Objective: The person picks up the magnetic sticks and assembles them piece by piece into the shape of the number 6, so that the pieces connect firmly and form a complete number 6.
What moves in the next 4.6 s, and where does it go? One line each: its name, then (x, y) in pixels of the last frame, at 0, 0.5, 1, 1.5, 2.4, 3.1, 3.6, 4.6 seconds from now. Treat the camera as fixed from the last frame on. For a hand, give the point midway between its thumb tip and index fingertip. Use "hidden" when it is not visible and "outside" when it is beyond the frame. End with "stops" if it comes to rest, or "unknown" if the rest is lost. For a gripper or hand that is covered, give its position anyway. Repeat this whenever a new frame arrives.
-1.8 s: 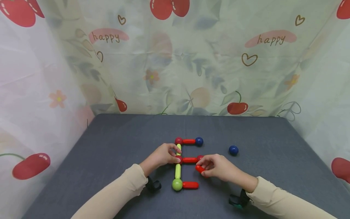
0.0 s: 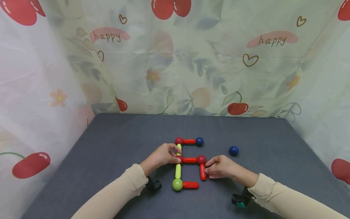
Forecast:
blue magnetic ball: (234, 151) (234, 151) (234, 151) (234, 150) (233, 151) (234, 151) (231, 148) (206, 170)
left hand: (181, 156) (181, 156) (181, 156) (181, 156) (184, 156) (188, 183) stops
right hand: (204, 167) (219, 140) (229, 138) (230, 148) (230, 149) (230, 149) (226, 147) (203, 168)

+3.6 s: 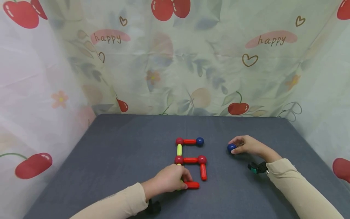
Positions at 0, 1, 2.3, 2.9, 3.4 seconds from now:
blue magnetic ball: (231, 148) (207, 170) (205, 184) stops
right hand: (227, 146) (203, 168) (200, 182) (199, 174) unknown

